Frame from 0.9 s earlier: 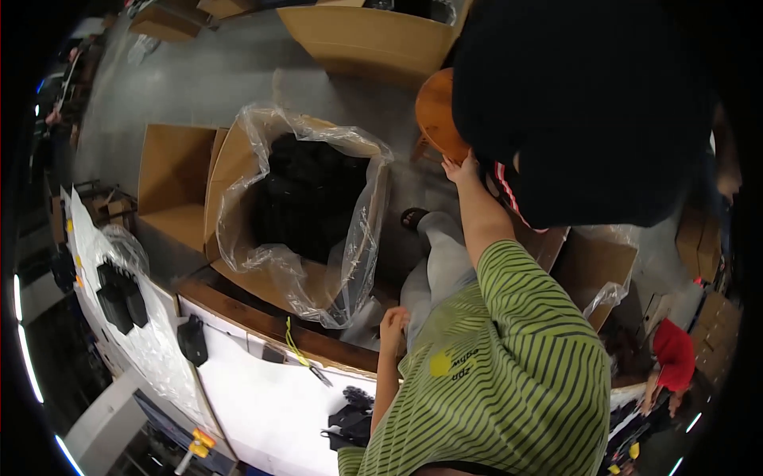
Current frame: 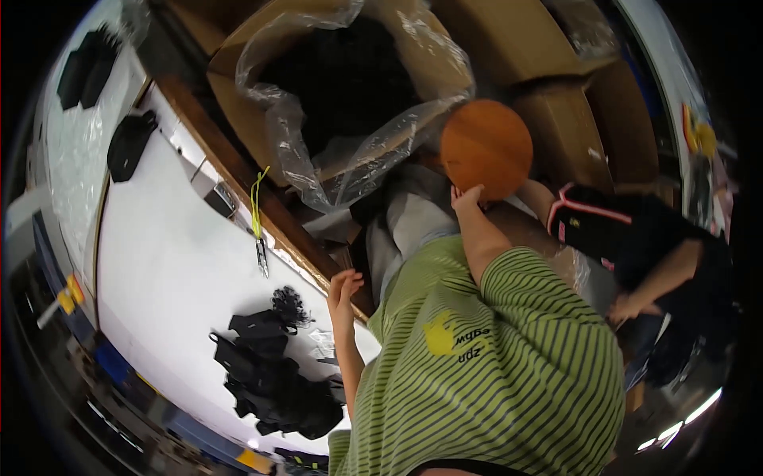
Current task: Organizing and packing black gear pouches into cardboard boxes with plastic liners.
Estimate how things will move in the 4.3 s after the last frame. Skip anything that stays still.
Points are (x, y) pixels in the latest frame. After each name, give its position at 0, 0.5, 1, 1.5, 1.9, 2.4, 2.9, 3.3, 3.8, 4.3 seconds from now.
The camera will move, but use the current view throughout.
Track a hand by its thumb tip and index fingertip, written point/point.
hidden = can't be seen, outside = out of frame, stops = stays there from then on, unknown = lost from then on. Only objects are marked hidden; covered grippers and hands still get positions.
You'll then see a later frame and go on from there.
round orange wooden stool: (486, 149) (489, 144) (483, 172) hidden hidden hidden hidden hidden hidden hidden
left hand: (349, 279)/(353, 272) (362, 315)/(364, 308) (386, 328)/(386, 318) (422, 238)/(422, 231) (469, 164)/(467, 167) (395, 225)/(393, 220) (393, 255)/(394, 248) (399, 351)/(393, 342) (403, 401)/(401, 402) (373, 397)/(369, 411)
right hand: (483, 182)/(468, 181) (483, 176)/(467, 178) (480, 221)/(482, 218) (395, 177)/(392, 157) (411, 202)/(394, 180) (355, 220)/(342, 208) (312, 296)/(307, 291) (290, 316)/(288, 317) (254, 368)/(247, 366) (252, 350)/(251, 350)

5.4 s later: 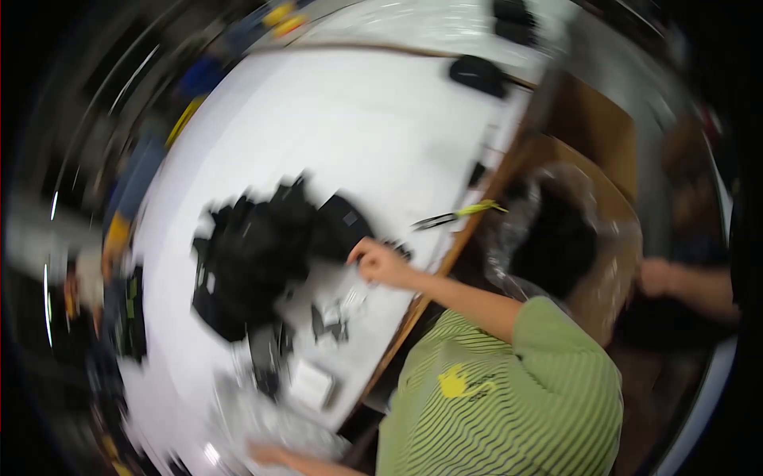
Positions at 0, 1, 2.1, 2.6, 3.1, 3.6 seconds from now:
handful of small white sachets: hidden hidden (218, 448) (314, 303) (322, 310) (322, 310)
left hand: (254, 441)/(247, 441) (224, 391)/(222, 394) (216, 447)/(223, 452) (325, 304)/(309, 299) (312, 361)/(285, 368) (302, 390)/(270, 394)
right hand: (361, 271)/(359, 273) (373, 310)/(373, 310) (378, 306)/(379, 305) (380, 302)/(374, 296) (387, 291)/(379, 283) (378, 273)/(368, 264)

